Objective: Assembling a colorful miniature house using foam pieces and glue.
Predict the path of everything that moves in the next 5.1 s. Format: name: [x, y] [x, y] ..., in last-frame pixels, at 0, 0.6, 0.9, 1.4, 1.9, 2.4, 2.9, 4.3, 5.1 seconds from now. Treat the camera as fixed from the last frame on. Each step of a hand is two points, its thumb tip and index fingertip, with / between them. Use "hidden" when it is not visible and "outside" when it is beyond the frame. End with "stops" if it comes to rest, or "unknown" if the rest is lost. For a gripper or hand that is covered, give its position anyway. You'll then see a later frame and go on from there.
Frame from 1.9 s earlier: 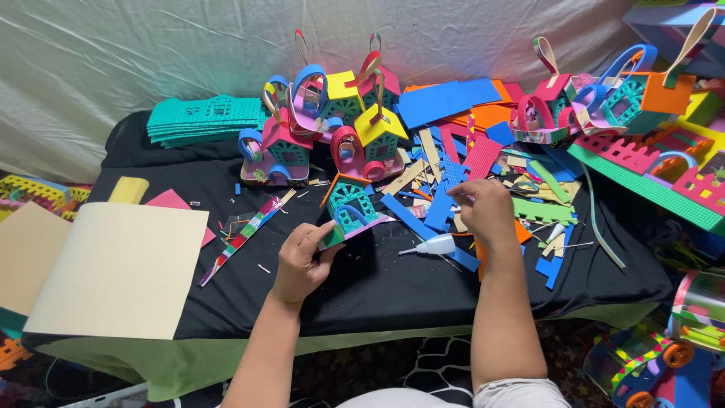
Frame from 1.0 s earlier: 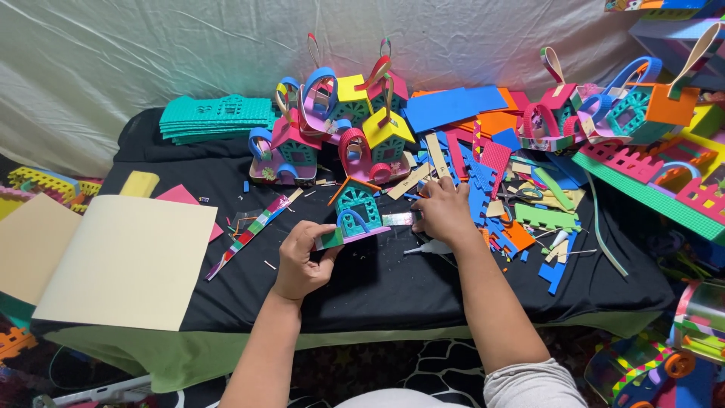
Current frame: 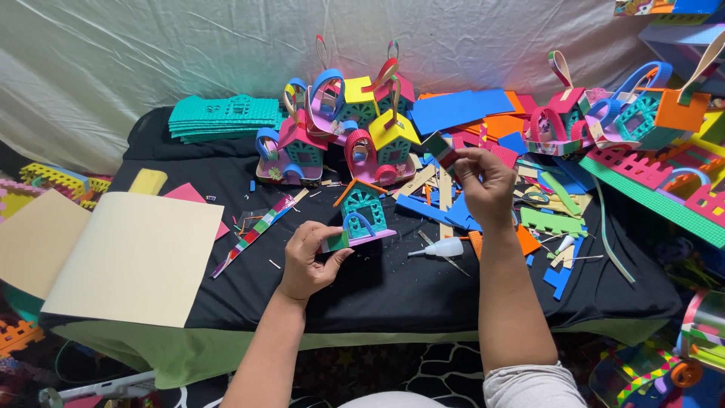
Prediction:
multicolored striped strip with beige back: [444, 153] [402, 229] [399, 231] [395, 233] [395, 237] [400, 235] [402, 237] [406, 239] [409, 239]
left hand: [349, 245]/[342, 231] [359, 248]/[357, 241] [357, 247]/[356, 237] [357, 250]/[352, 235] [362, 250]/[353, 232] [373, 251]/[351, 233] [372, 253]/[350, 235] [373, 251]/[357, 227] [369, 250]/[358, 229]
right hand: [457, 159]/[452, 153] [404, 220]/[404, 224] [402, 222]/[401, 226] [397, 226]/[397, 227] [396, 232]/[399, 232] [387, 238]/[396, 235] [383, 247]/[390, 240] stops

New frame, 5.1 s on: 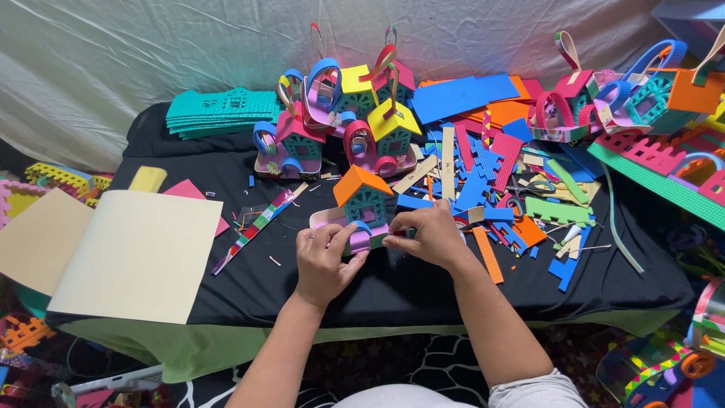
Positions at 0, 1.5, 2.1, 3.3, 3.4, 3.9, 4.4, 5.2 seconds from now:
multicolored striped strip with beige back: [408, 233] [413, 238] [456, 226] [450, 228] stops
small white glue bottle: [438, 244] [438, 244] [438, 244] [396, 234] [394, 234] stops
left hand: [368, 246]/[356, 224] [363, 243]/[367, 243] [363, 237]/[362, 240] [361, 235]/[360, 235] stops
right hand: [384, 239]/[390, 235] [387, 248]/[393, 243] [426, 218]/[437, 217] [392, 240]/[388, 225] [393, 238]/[386, 224] [389, 233]/[380, 222] [395, 233]/[382, 227] [391, 234]/[379, 230]

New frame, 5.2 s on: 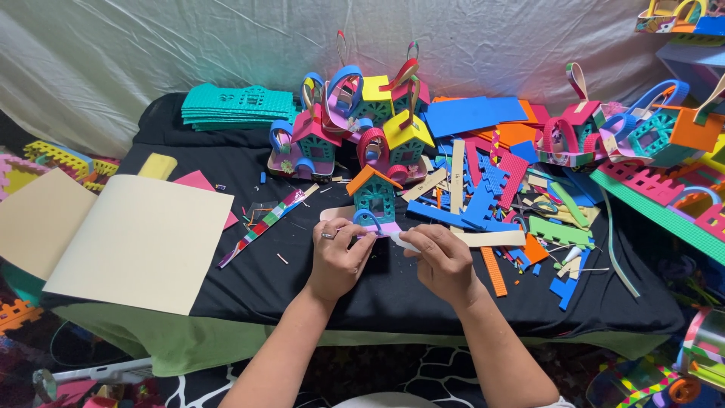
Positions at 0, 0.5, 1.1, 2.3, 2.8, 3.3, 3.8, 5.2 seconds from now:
multicolored striped strip with beige back: [467, 239] [467, 239] [467, 239] [467, 239] [467, 239] [467, 239] [463, 237] [420, 219]
small white glue bottle: [407, 240] [406, 244] [412, 242] [423, 242] [426, 243] [447, 252] [431, 264] [431, 264]
right hand: [408, 240]/[397, 235] [405, 249]/[399, 238] [410, 246]/[405, 239] [424, 245]/[420, 237] [424, 248]/[420, 240] [445, 249]/[444, 241] [427, 247]/[426, 235] [397, 219]/[398, 222]

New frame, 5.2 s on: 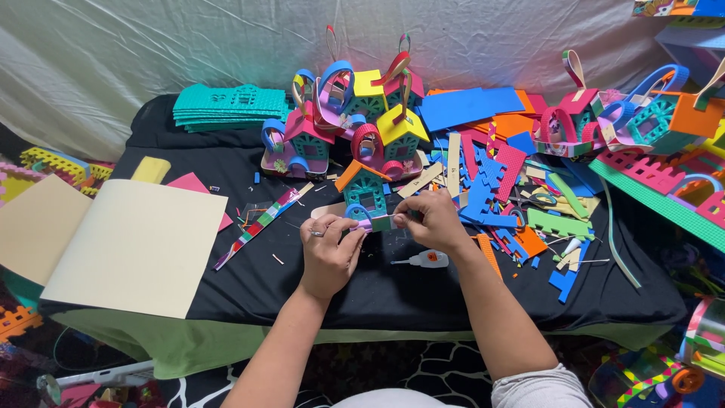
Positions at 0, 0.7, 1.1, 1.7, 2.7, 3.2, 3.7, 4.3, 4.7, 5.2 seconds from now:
teal foam house with orange roof: [364, 194] [364, 193] [364, 194] [364, 193] [364, 194] [365, 194] [360, 193] [365, 188] [380, 189] [387, 187]
multicolored striped strip with beige back: [415, 215] [415, 215] [415, 216] [415, 215] [415, 215] [406, 218] [408, 217] [424, 183] [431, 194] [431, 213]
left hand: [363, 231]/[361, 233] [364, 231]/[362, 233] [364, 231]/[363, 234] [363, 231]/[363, 234] [365, 230]/[362, 233] [366, 231]/[363, 235] [360, 230]/[357, 234] [346, 222]/[342, 223] [350, 228]/[341, 213] [363, 236]/[366, 223]
right hand: [393, 215]/[394, 218] [392, 214]/[394, 216] [387, 218]/[393, 218] [387, 218]/[394, 217] [385, 217]/[394, 219] [377, 223]/[389, 214] [384, 224]/[397, 215] [393, 223]/[398, 209] [394, 214]/[396, 213] [387, 220]/[389, 223]

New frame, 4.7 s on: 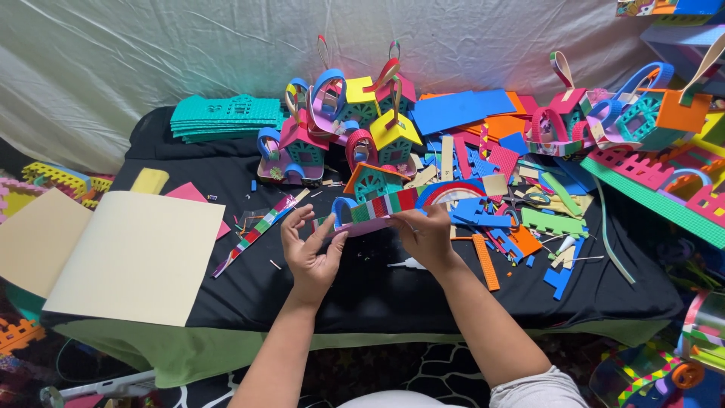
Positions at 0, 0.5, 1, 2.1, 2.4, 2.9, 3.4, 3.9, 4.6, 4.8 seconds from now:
teal foam house with orange roof: [373, 193] [379, 191] [367, 191] [354, 192] stops
multicolored striped strip with beige back: [421, 196] [422, 214] [406, 206] [366, 166] [367, 163] [356, 164] stops
small white glue bottle: [416, 264] [416, 264] [416, 264] [395, 214] [340, 211] [328, 214] stops
left hand: [344, 232]/[334, 217] [357, 239]/[359, 227] [358, 236]/[346, 214] [343, 229]/[321, 204] stops
right hand: [387, 217]/[389, 215] [380, 223]/[382, 226] [384, 223]/[386, 236] [411, 221]/[414, 198] [381, 203]/[372, 179] [362, 209]/[354, 185] [360, 208]/[350, 187] [367, 206]/[357, 185] [367, 205]/[355, 187] [363, 209]/[352, 189]

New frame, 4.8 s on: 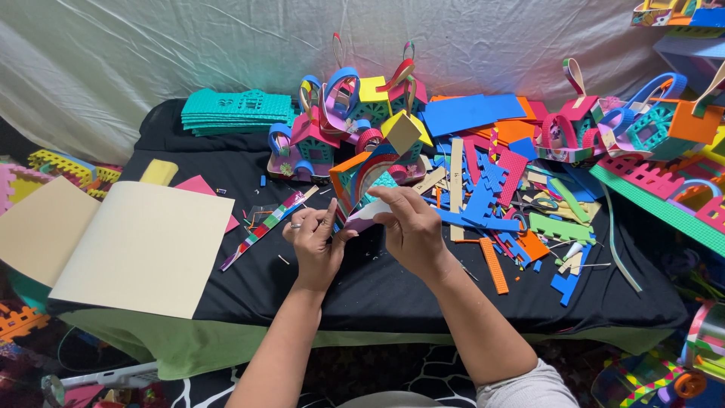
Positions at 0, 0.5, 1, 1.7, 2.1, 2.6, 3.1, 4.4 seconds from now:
multicolored striped strip with beige back: [369, 163] [381, 165] [378, 162] [377, 163] [377, 169] [381, 168] [382, 169] [384, 175]
small white glue bottle: [375, 210] [378, 210] [385, 202] [382, 201] [394, 194] [400, 190] [404, 190] [443, 202]
right hand: [378, 208]/[369, 188] [379, 208]/[370, 191] [389, 200]/[379, 184] [384, 202]/[376, 183] [398, 193]/[390, 178] [408, 189]/[399, 176] [410, 190]/[403, 175] [447, 196]/[441, 185]

